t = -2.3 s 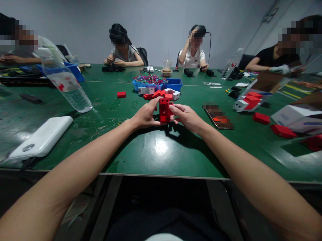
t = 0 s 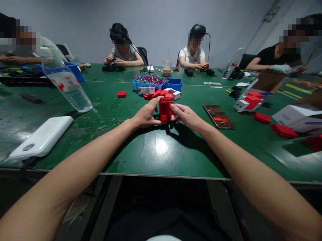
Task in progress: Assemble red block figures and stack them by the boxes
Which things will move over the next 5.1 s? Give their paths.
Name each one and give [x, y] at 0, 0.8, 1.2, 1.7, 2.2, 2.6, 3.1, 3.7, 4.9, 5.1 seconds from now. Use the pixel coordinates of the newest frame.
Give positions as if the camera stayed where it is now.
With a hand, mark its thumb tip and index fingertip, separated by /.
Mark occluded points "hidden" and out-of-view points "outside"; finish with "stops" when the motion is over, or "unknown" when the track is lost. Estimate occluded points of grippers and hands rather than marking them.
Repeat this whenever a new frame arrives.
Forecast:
left hand: [164, 124]/[166, 97] [165, 124]/[165, 96] [165, 124]/[166, 97] [165, 124]/[166, 96] [165, 125]/[167, 98] [166, 126]/[167, 98] [165, 126]/[167, 103] [161, 128]/[163, 105] [136, 101]/[124, 95] [137, 103]/[125, 98]
right hand: [170, 105]/[167, 112] [170, 105]/[166, 109] [169, 105]/[164, 109] [168, 106]/[164, 112] [167, 108]/[165, 113] [166, 109]/[171, 107] [164, 127]/[167, 101] [164, 127]/[167, 103] [164, 131]/[165, 103] [164, 131]/[164, 103]

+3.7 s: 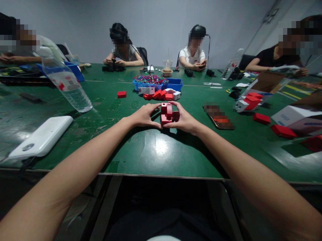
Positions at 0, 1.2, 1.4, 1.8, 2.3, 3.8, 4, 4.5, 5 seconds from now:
small red block: [122, 94] [122, 94] [126, 98] [142, 107] hidden [175, 117] [175, 114] [178, 114] [179, 109]
left hand: [161, 128]/[164, 105] [136, 101]/[124, 95] [137, 103]/[126, 98] [147, 115]/[144, 106] [161, 132]/[166, 104] [164, 129]/[163, 107] stops
right hand: [164, 127]/[168, 103] [164, 131]/[165, 103] [164, 131]/[165, 104] [164, 131]/[165, 104] [165, 131]/[165, 104] [170, 122]/[169, 114] [169, 118]/[171, 111] [176, 107]/[178, 107] [174, 112]/[177, 107]

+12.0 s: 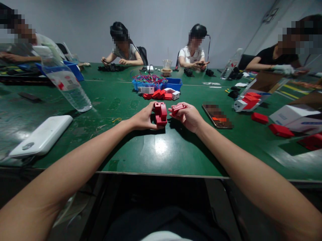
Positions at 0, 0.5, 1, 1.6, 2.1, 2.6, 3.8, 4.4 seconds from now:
right hand: [176, 116]/[178, 107] [171, 111]/[174, 105] [169, 108]/[172, 109] [170, 111]/[169, 105] [167, 112]/[176, 112] [167, 117]/[177, 106] [175, 101]/[174, 106] [181, 101]/[173, 105]

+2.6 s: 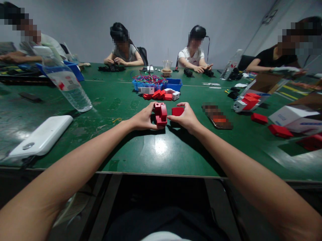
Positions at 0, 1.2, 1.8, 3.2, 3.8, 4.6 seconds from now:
small red block: [178, 111] [176, 106] [177, 107] [176, 102] [179, 103] [180, 105]
right hand: [167, 117]/[177, 106] [175, 101]/[174, 106] [181, 102]/[173, 105] [175, 99]/[173, 103] [187, 94]/[174, 100] [183, 99]/[176, 100]

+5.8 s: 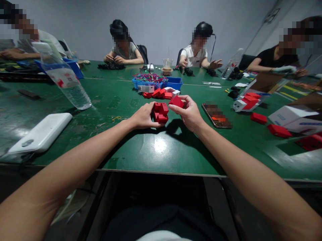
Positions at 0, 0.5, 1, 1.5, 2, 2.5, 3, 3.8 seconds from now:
small red block: [177, 102] [179, 103] [176, 102] [163, 110] [163, 111] [164, 112] stops
left hand: [163, 125]/[160, 110] [162, 125]/[159, 110] [163, 125]/[159, 110] [162, 125]/[162, 104] [163, 127]/[163, 101] [162, 128]/[165, 101] [164, 128]/[167, 100] [166, 112]/[166, 101]
right hand: [170, 105]/[177, 100] [170, 108]/[178, 97] [171, 107]/[174, 96] [162, 118]/[161, 101] [162, 120]/[160, 104] [163, 120]/[161, 106] stops

